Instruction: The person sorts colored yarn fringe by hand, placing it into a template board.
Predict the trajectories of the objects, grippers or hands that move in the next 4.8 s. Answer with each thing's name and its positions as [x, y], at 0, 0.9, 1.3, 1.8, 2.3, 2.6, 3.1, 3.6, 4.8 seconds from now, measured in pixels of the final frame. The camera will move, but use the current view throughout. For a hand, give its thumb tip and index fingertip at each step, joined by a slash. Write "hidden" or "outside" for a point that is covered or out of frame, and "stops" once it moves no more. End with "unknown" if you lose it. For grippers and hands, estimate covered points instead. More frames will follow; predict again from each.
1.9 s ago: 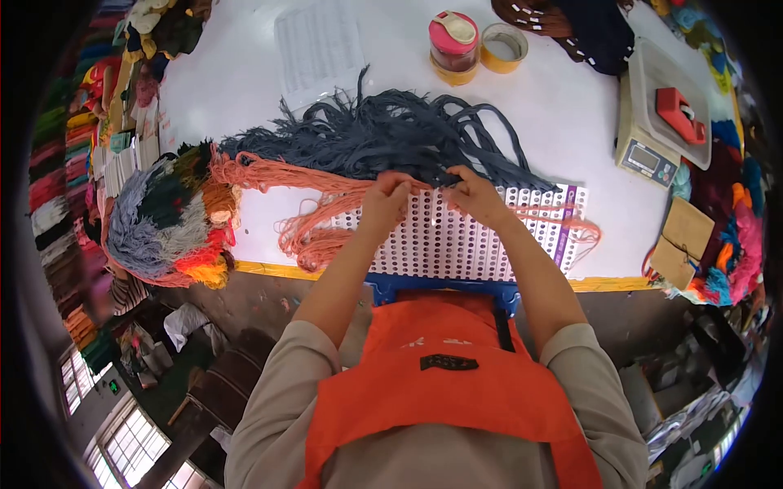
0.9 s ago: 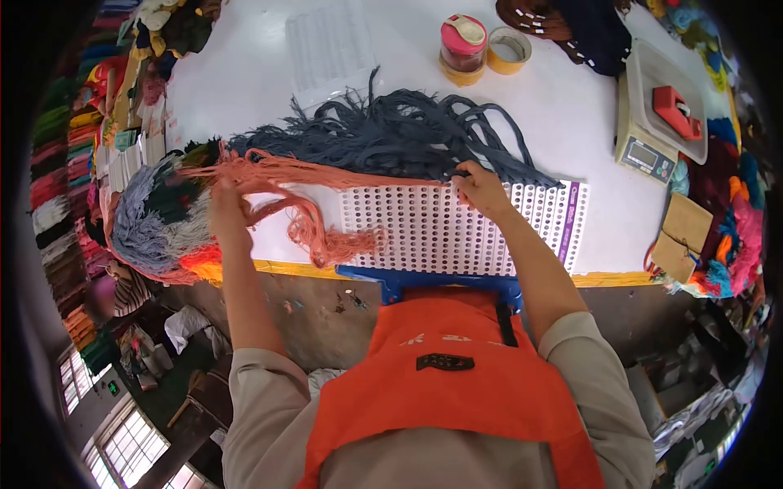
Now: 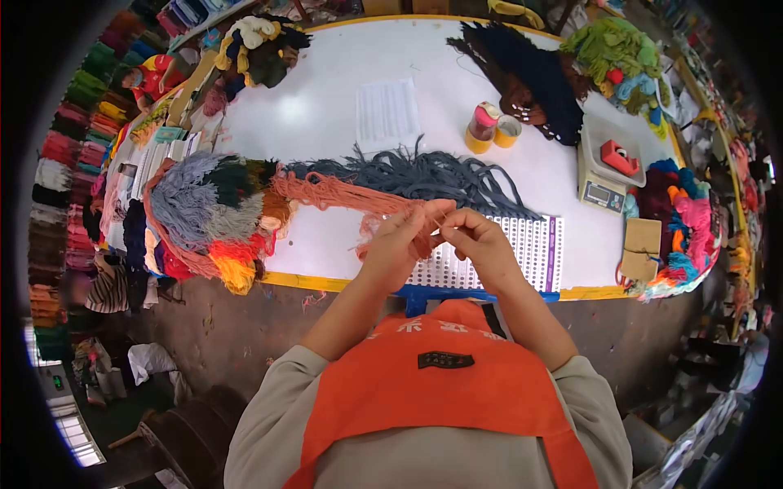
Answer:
salmon pink yarn bundle: [418, 235] [437, 260] [442, 260] [440, 237] [338, 231] [334, 232] [399, 228] [401, 222] [385, 200]
salmon pink yarn strands: hidden hidden hidden hidden [557, 240] [589, 270] [554, 231] [553, 230] [426, 191]
left hand: [419, 206]/[447, 203] [433, 223]/[470, 227] [441, 226]/[473, 223] [445, 225]/[458, 224] [247, 211]/[249, 209] [275, 194]/[278, 193] [474, 215]/[474, 221] [476, 216]/[473, 221] [354, 161]/[360, 165]
right hand: [445, 234]/[443, 231] [464, 247]/[459, 245] [457, 252]/[455, 248] [469, 239]/[464, 243] [629, 230]/[627, 233] [646, 235]/[648, 230] [483, 213]/[484, 212] [487, 210]/[488, 201] [483, 208]/[484, 209]

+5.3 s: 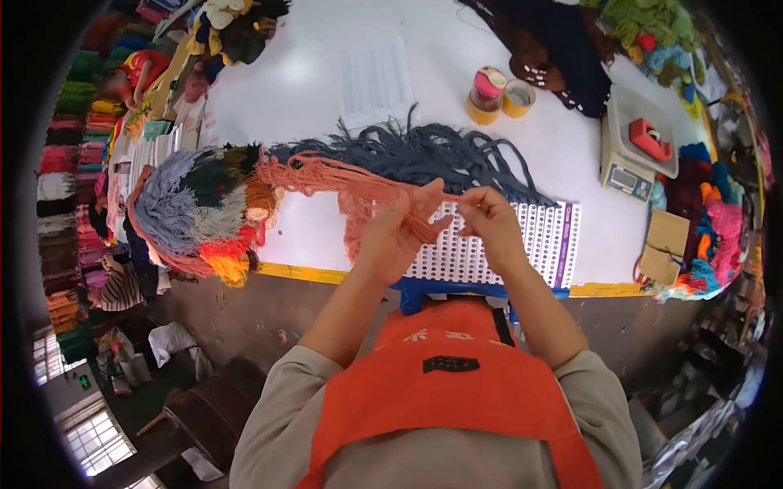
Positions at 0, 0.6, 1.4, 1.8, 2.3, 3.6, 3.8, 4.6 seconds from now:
salmon pink yarn bundle: [410, 220] [376, 279] [378, 289] [381, 290] [387, 284] [315, 232] [318, 227] [395, 211]
salmon pink yarn strands: hidden hidden hidden hidden hidden [593, 255] [620, 269] [577, 225]
left hand: [399, 191]/[432, 184] [366, 248]/[401, 250] [350, 259]/[404, 251] [371, 264]/[406, 247] [389, 264]/[402, 258] [208, 212]/[207, 220] [266, 192]/[268, 196] [486, 201]/[480, 207]
right hand: [461, 208]/[460, 199] [405, 274]/[404, 268] [409, 274]/[404, 271] [403, 276]/[398, 273] [409, 268]/[404, 268] [687, 251]/[687, 255] [663, 232]/[665, 223] [499, 198]/[502, 184]

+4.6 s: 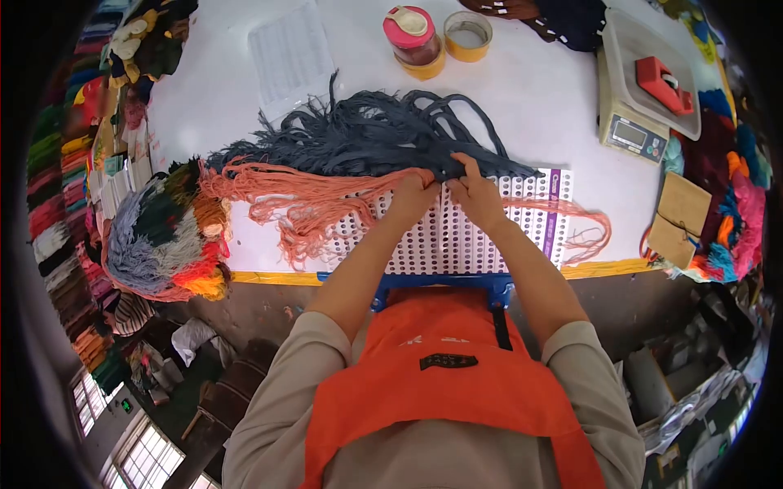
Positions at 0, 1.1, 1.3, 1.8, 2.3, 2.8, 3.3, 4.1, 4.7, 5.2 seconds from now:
salmon pink yarn bundle: [324, 220] [302, 222] [283, 221] [267, 319] [276, 384] [272, 398] [265, 404] [263, 401] [273, 371] [265, 253]
salmon pink yarn strands: [563, 209] [360, 182] [336, 186] hidden hidden hidden hidden hidden hidden hidden
salmon pink yarn strands: hidden hidden hidden hidden hidden hidden hidden hidden [329, 388] [608, 243]
left hand: [438, 185]/[431, 192] [264, 181]/[265, 192] [231, 192]/[248, 188] [276, 315]/[320, 280] [243, 376]/[285, 370] [236, 400]/[282, 385] [226, 402]/[272, 397] [229, 405]/[269, 393] [222, 353]/[246, 362] [157, 265]/[161, 270]
right hand: [452, 181]/[456, 161] [450, 178]/[452, 173] [448, 179]/[451, 174] [319, 330]/[319, 319] [302, 389]/[298, 380] [283, 396]/[284, 392] [276, 403]/[279, 399] [274, 399]/[277, 396] [371, 381]/[372, 376] [719, 261]/[718, 261]

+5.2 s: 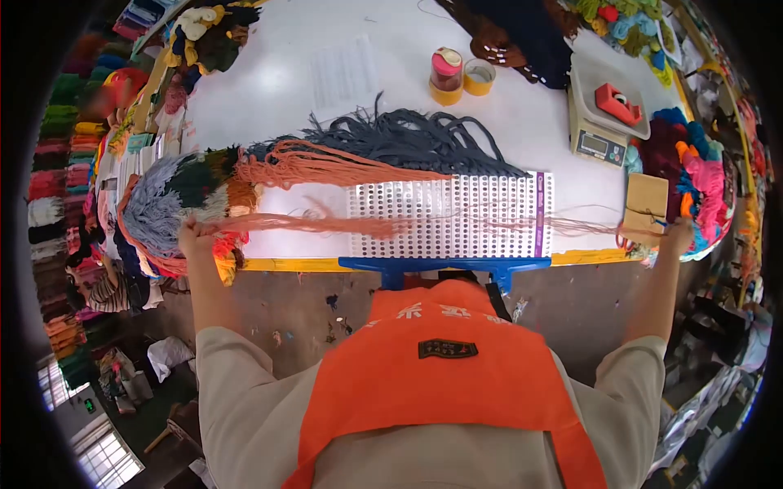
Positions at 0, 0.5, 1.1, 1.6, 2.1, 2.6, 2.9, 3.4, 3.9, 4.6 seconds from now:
salmon pink yarn bundle: [300, 224] [368, 201] [380, 195] [397, 175] [404, 176] [316, 175] [276, 210] [229, 259] [214, 240] [304, 242]
salmon pink yarn strands: [587, 227] [559, 198] [557, 196] [553, 189] [436, 162] hidden hidden hidden hidden hidden
single salmon pink thread: hidden hidden hidden hidden hidden [411, 211] [406, 217] [494, 205] [559, 181] [220, 152]
left hand: [192, 210]/[195, 214] [451, 173]/[455, 176] [465, 177]/[462, 183] [467, 170]/[472, 170] [404, 146]/[401, 152] [244, 172]/[252, 167] [183, 225]/[190, 218] [141, 261]/[144, 256] [144, 242]/[146, 235] [297, 217]/[329, 228]
right hand: [681, 218]/[680, 217] [482, 171]/[483, 171] [478, 172]/[480, 159] [477, 173]/[475, 166] [476, 168]/[475, 168] [457, 206]/[458, 197] [449, 205]/[457, 203] [597, 193]/[600, 193] [712, 211]/[715, 209] unknown

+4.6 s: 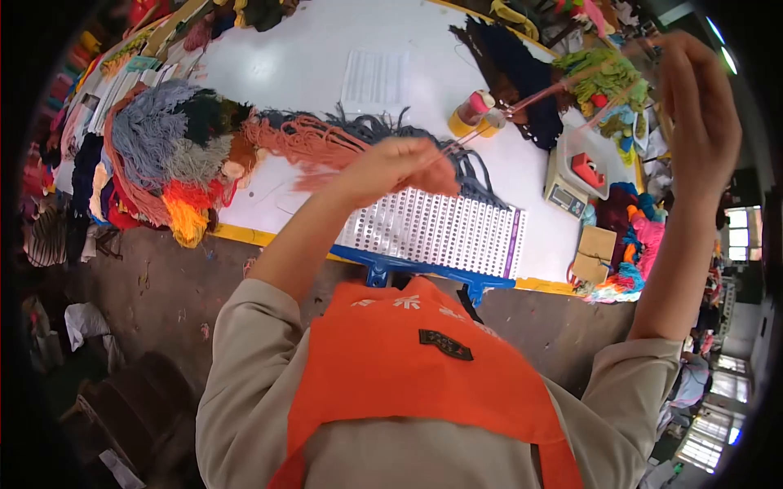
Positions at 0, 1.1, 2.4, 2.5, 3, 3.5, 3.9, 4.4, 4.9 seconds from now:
salmon pink yarn bundle: [422, 177] [455, 195] [462, 209] [463, 209] [391, 189] [256, 174] [371, 177] [395, 187] [413, 178]
salmon pink yarn strands: hidden hidden hidden hidden [515, 215] [558, 268] [547, 235] [540, 230] [541, 228]
left hand: [436, 152]/[450, 172] [464, 164]/[491, 168] [472, 186]/[495, 189] [474, 189]/[495, 191] [333, 118]/[347, 125] [150, 129]/[151, 137] [440, 182]/[440, 187] [469, 199]/[464, 203] [471, 191]/[472, 193]
right hand: [675, 66]/[658, 42] [472, 198]/[468, 197] [486, 204]/[479, 203] [484, 205]/[478, 203] [577, 220]/[568, 224] [649, 271]/[646, 274] [510, 203]/[507, 204] [482, 198]/[483, 195] [483, 198]/[481, 192]

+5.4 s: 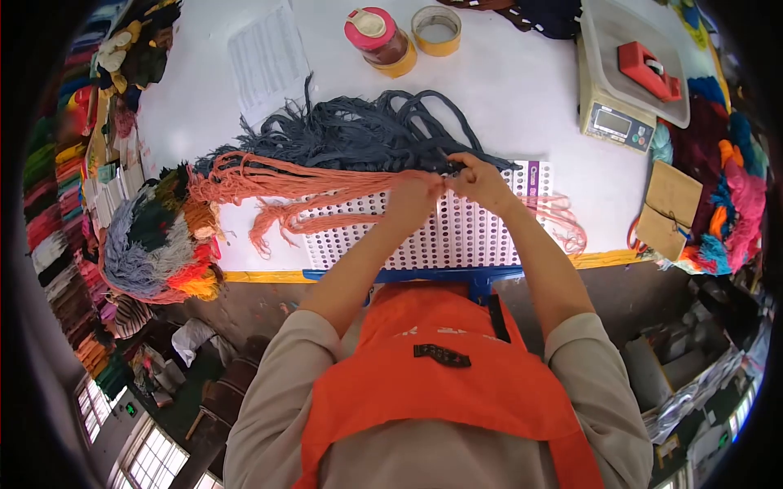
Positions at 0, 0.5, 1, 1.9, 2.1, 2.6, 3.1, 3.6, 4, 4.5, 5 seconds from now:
salmon pink yarn bundle: [318, 220] [274, 218] [239, 333] [258, 405] [262, 407] [259, 406] [262, 404] [265, 402] [263, 270] [233, 273] [327, 232]
salmon pink yarn strands: [551, 210] [329, 177] hidden hidden hidden hidden hidden hidden hidden hidden hidden
salmon pink yarn strands: hidden hidden hidden hidden hidden hidden hidden hidden [514, 253] [599, 258] [566, 222]
left hand: [441, 195]/[436, 190] [221, 183]/[233, 183] [251, 332]/[294, 302] [243, 398]/[263, 397] [238, 401]/[260, 400] [223, 397]/[253, 403] [229, 399]/[258, 397] [244, 391]/[262, 382] [171, 272]/[170, 272] [187, 254]/[187, 251] [452, 190]/[451, 193]
right hand: [450, 180]/[450, 165] [448, 173]/[450, 167] [312, 338]/[306, 323] [272, 416]/[273, 410] [276, 412]/[276, 404] [275, 409]/[273, 399] [274, 404]/[272, 396] [282, 415]/[283, 410] [645, 288]/[632, 289] [677, 228]/[680, 215] [460, 180]/[463, 176]

